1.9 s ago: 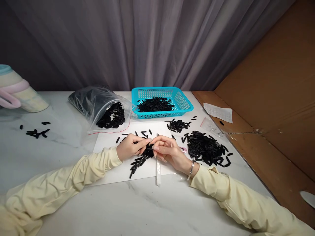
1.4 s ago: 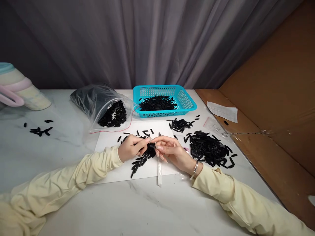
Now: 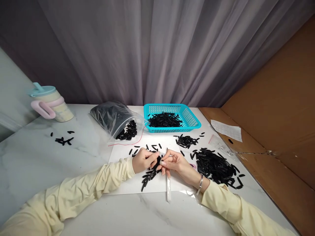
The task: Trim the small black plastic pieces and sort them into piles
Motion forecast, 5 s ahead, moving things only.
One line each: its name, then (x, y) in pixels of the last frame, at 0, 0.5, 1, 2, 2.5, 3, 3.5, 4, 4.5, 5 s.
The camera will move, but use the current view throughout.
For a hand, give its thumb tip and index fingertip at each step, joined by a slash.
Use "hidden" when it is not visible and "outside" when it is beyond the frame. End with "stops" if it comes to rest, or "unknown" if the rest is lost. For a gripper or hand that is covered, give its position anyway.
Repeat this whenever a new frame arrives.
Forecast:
left hand: (160, 152)/(151, 169) (159, 154)/(150, 170) (161, 155)/(152, 170) (158, 153)/(154, 160) (159, 155)/(151, 164) (160, 157)/(162, 161) (160, 162)/(166, 158) (159, 160)/(164, 159) (160, 163)/(166, 157) (160, 163)/(166, 159)
right hand: (161, 163)/(165, 162) (164, 159)/(165, 160) (165, 163)/(164, 162) (164, 161)/(164, 160) (166, 161)/(167, 160) (170, 160)/(170, 161) (170, 163)/(169, 161) (169, 164)/(169, 162) stops

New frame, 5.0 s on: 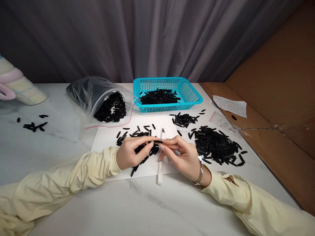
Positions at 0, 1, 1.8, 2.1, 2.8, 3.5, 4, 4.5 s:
small black plastic piece: (158, 142) (161, 140) (158, 140) (158, 143) (159, 89) hidden hidden hidden
small black plastic piece: hidden hidden hidden hidden hidden (148, 140) (158, 144) (159, 144)
left hand: (151, 144)/(160, 140) (147, 137)/(154, 131) (149, 143)/(159, 135) (150, 145)/(159, 142) (150, 142)/(153, 134) (152, 144)/(156, 141) (155, 148)/(156, 147) (154, 147)/(157, 145)
right hand: (162, 146)/(163, 147) (162, 142)/(171, 143) (162, 143)/(156, 140) (162, 143)/(155, 138) (158, 91)/(161, 89) (148, 137)/(153, 143) (163, 144)/(164, 147) (164, 143)/(164, 147)

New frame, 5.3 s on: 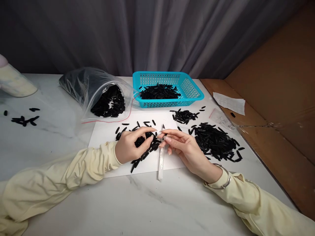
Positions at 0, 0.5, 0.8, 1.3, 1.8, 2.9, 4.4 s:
small black plastic piece: (164, 136) (159, 142) (161, 143) (160, 142) (161, 144) (161, 145) hidden
left hand: (151, 137)/(155, 131) (155, 139)/(154, 141) (157, 142)/(158, 145) (155, 139)/(155, 146) (156, 140)/(156, 145) (155, 141)/(157, 144) (154, 149)/(158, 126)
right hand: (166, 138)/(162, 133) (161, 147)/(162, 142) (163, 147)/(162, 145) (164, 146)/(162, 146) (162, 149)/(162, 149) (164, 148)/(162, 151) (147, 141)/(150, 142)

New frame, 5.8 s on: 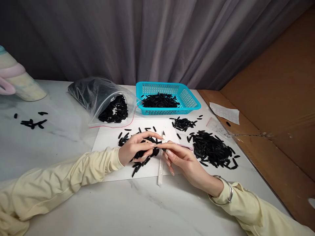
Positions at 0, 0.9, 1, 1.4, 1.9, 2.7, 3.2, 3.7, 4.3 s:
small black plastic piece: (158, 147) (168, 152) (168, 152) (169, 153) (164, 153) (166, 152) (161, 155) (162, 152) (158, 148)
handful of black plastic pieces: (140, 153) (140, 153) (140, 154) (140, 154) (140, 154) (140, 155) (143, 161) (146, 153) (141, 157)
left hand: (155, 144)/(162, 140) (156, 145)/(160, 142) (156, 145)/(160, 142) (157, 146)/(161, 143) (156, 146)/(161, 143) (156, 146)/(161, 143) (161, 148)/(166, 149) (159, 152)/(164, 142) (155, 146)/(161, 137)
right hand: (167, 152)/(158, 149) (164, 157)/(166, 151) (164, 157)/(166, 152) (164, 158)/(170, 155) (170, 153)/(164, 151) (170, 154)/(166, 153) (171, 157)/(164, 156) (166, 155)/(164, 148) (172, 144)/(172, 149)

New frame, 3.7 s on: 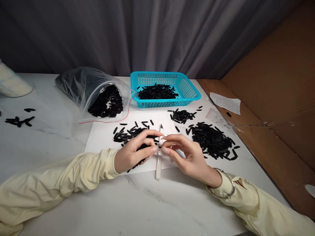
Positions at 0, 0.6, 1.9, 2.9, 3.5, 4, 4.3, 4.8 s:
white craft knife: (159, 153) (165, 153) (195, 124) (194, 125) (182, 186) (216, 141) (208, 130) (211, 134)
small black plastic piece: (159, 147) (155, 143) (157, 142) (157, 140) stops
handful of black plastic pieces: (142, 148) (137, 153) stops
left hand: (156, 146)/(162, 136) (152, 141)/(158, 131) (156, 142)/(158, 127) (155, 139)/(155, 123) stops
right hand: (164, 149)/(162, 142) (170, 138)/(170, 142) (170, 138)/(178, 139) (163, 137)/(178, 137) (167, 152)/(160, 159) (162, 139)/(178, 143) stops

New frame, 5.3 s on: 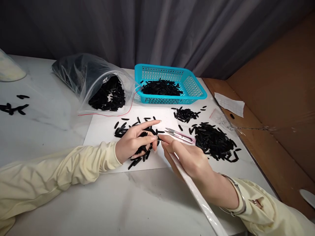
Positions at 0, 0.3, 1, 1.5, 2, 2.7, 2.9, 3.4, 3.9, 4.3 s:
white craft knife: (193, 188) (198, 186) (231, 136) (231, 138) (216, 138) (215, 138) (215, 138) (234, 155) (191, 190) (203, 183)
small black plastic piece: (159, 138) (159, 138) (160, 138) (163, 143) (164, 144) (164, 145) (164, 145) (164, 145) stops
handful of black plastic pieces: (141, 149) (141, 149) (142, 149) (144, 142) (146, 143) (146, 144) (146, 144) (146, 143) (144, 151) (145, 153)
left hand: (158, 137)/(160, 121) (159, 136)/(160, 121) (159, 136)/(161, 121) (161, 143)/(162, 142) (164, 144)/(161, 141) (163, 146)/(158, 145) (162, 146)/(158, 145) (163, 144)/(157, 143) stops
right hand: (170, 151)/(164, 153) (171, 149)/(166, 154) (172, 132)/(185, 139) (182, 131)/(180, 134) (181, 151)/(190, 151) (176, 146)/(190, 147) (175, 145)/(189, 147) (173, 148)/(190, 153) (173, 157)/(166, 159) (172, 144)/(173, 148)

